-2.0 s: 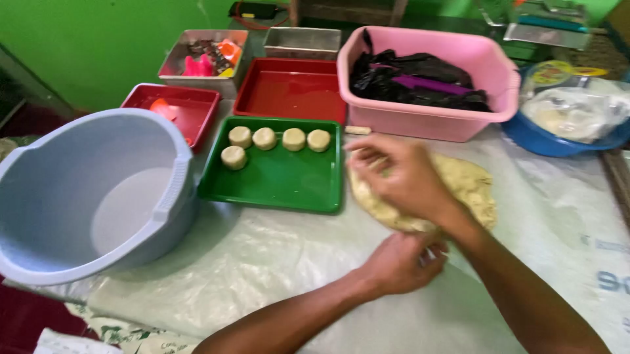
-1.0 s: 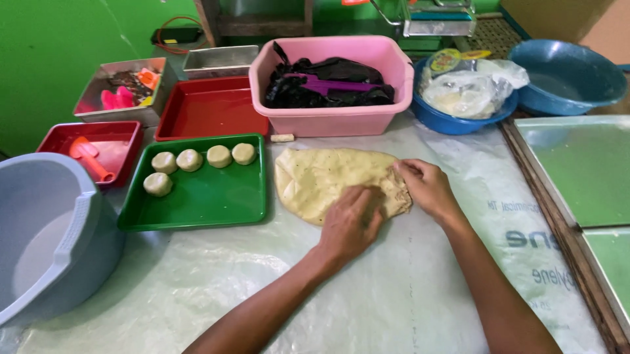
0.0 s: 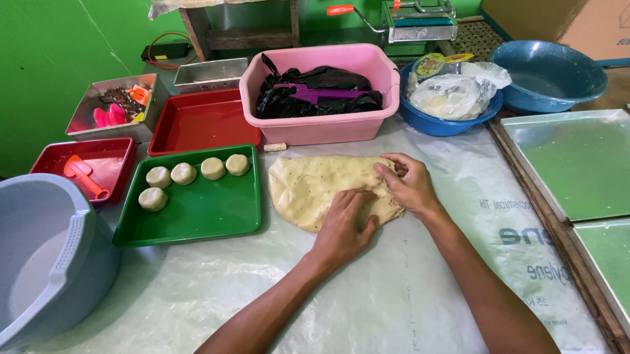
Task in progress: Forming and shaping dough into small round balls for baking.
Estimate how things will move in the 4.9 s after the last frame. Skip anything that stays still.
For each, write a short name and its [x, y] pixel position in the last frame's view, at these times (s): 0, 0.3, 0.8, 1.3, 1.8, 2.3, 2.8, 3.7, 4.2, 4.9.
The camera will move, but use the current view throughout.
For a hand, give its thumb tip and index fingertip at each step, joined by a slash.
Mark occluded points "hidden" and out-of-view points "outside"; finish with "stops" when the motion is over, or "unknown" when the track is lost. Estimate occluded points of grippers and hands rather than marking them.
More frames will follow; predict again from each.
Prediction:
small piece of pale dough: hidden hidden hidden hidden [396, 171] [400, 172] [405, 173] [405, 178] [408, 179] [412, 177]
right hand: [377, 167]/[379, 158] [379, 170]/[377, 158] [389, 167]/[382, 158] [385, 173]/[385, 156] [382, 182]/[384, 164] [386, 177]/[385, 166] [395, 173]/[391, 164] [387, 189]/[392, 174] [389, 190]/[393, 178] [395, 181]/[393, 175]

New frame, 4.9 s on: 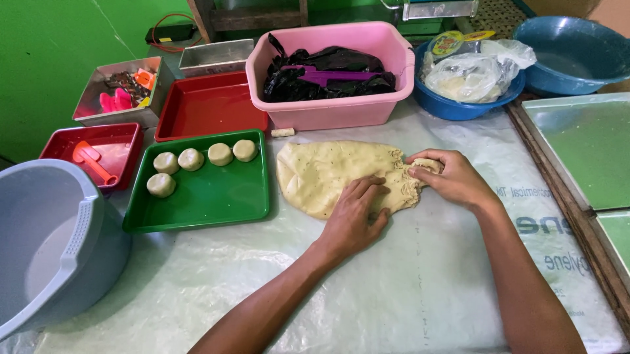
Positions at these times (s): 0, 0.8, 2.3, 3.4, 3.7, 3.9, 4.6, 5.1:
small piece of pale dough: [426, 167] [427, 172] [442, 161] [419, 174] [413, 177] [414, 181] [415, 170] [417, 168]
left hand: [386, 212]/[385, 191] [386, 211]/[386, 191] [385, 212]/[385, 192] [386, 214]/[387, 192] [386, 216]/[385, 188] [385, 217]/[386, 192] [387, 214]/[387, 193] [375, 196]/[374, 178]
right hand: [409, 171]/[406, 164] [407, 183]/[407, 169] [440, 150]/[431, 141] [402, 160]/[395, 145] [398, 162]/[383, 153] [404, 155]/[386, 155] [407, 159]/[396, 145] [404, 164]/[396, 142]

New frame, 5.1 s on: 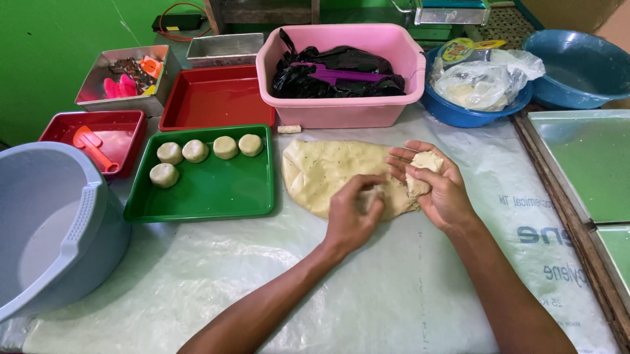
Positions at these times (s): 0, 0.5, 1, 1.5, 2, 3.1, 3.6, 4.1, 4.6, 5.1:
small piece of pale dough: [423, 172] [386, 183] [349, 195] [362, 194] [349, 192] [363, 188] [372, 205] [361, 200] [360, 197] [353, 187]
left hand: [380, 198]/[380, 179] [355, 177]/[377, 183] [364, 188]/[371, 182] [358, 180]/[343, 206] [360, 178]/[368, 177] [374, 194]/[376, 191] [381, 217]/[379, 199] [367, 193]/[361, 164] [373, 201]/[371, 176] [362, 184]/[370, 184]
right hand: [411, 167]/[404, 144] [363, 190]/[351, 168] [365, 214]/[372, 147] [379, 195]/[377, 178] [366, 202]/[370, 172] [360, 213]/[356, 165] [359, 209]/[357, 187] [354, 218]/[354, 173] [361, 207]/[357, 183] [366, 207]/[369, 159]

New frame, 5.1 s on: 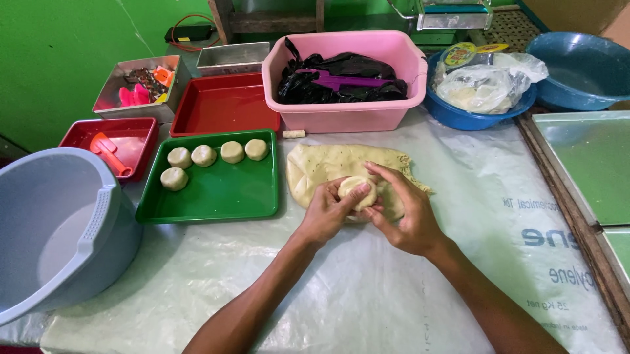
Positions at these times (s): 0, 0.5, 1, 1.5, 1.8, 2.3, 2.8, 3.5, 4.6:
small piece of pale dough: [356, 192] [356, 188] [351, 190] [351, 189] [360, 192] [361, 194] [359, 196] [360, 199] [339, 197]
left hand: [365, 188]/[374, 188] [368, 192]/[374, 184] [363, 187]/[369, 183] [362, 185]/[367, 184] [367, 187]/[376, 189] [362, 185]/[375, 190] [372, 193]/[376, 195] [361, 182]/[372, 179] [358, 181]/[344, 213]
right hand: [369, 211]/[372, 164] [379, 202]/[376, 161] [386, 198]/[375, 163] [378, 198]/[373, 163] [370, 209]/[366, 169] [373, 207]/[371, 164] [375, 207]/[370, 165] [372, 199]/[367, 178] [370, 203]/[367, 178]

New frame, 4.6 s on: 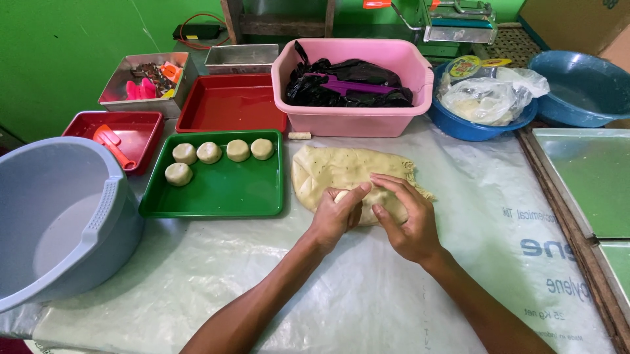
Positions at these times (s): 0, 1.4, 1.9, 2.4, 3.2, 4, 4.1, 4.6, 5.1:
small piece of pale dough: [345, 200] [362, 219] [367, 210] [394, 225] hidden [355, 213] [370, 209] [358, 217] [374, 221]
left hand: [364, 184]/[348, 216] [316, 165]/[356, 166] [335, 214]/[352, 155] [399, 252]/[390, 171] [370, 227]/[355, 162] [346, 190]/[329, 133] [384, 210]/[356, 149] [345, 197]/[330, 139] [376, 208]/[353, 141]
right hand: [376, 206]/[374, 181] [346, 208]/[345, 206] [383, 192]/[379, 153] [433, 182]/[401, 142] [382, 200]/[347, 180] [374, 202]/[355, 166] [410, 186]/[379, 149] [375, 210]/[355, 177] [378, 205]/[357, 191]

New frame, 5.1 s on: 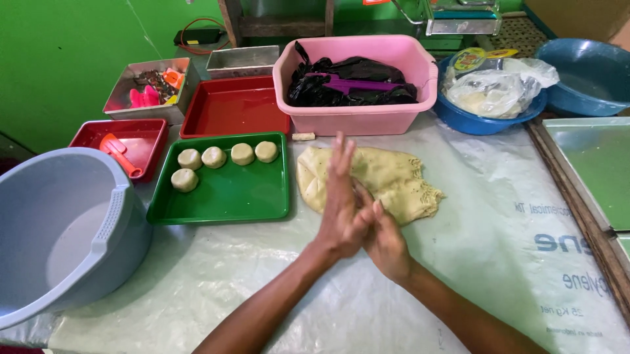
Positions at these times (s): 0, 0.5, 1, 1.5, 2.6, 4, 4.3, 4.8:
small piece of pale dough: [373, 221] [391, 225] [410, 229] [399, 225] [361, 208] [364, 188] [367, 198] [363, 199]
left hand: [373, 208]/[348, 141] [405, 255]/[387, 174] [430, 276]/[411, 187] [417, 261]/[392, 173] [354, 191]/[331, 138] [369, 189]/[373, 182] [373, 191]/[373, 185] [367, 188]/[351, 162]
right hand: [378, 204]/[358, 190] [395, 195]/[369, 165] [444, 171]/[406, 139] [437, 172]/[398, 140] [392, 184]/[348, 173] [364, 217]/[358, 164] [356, 209]/[357, 168] [353, 216]/[351, 172]

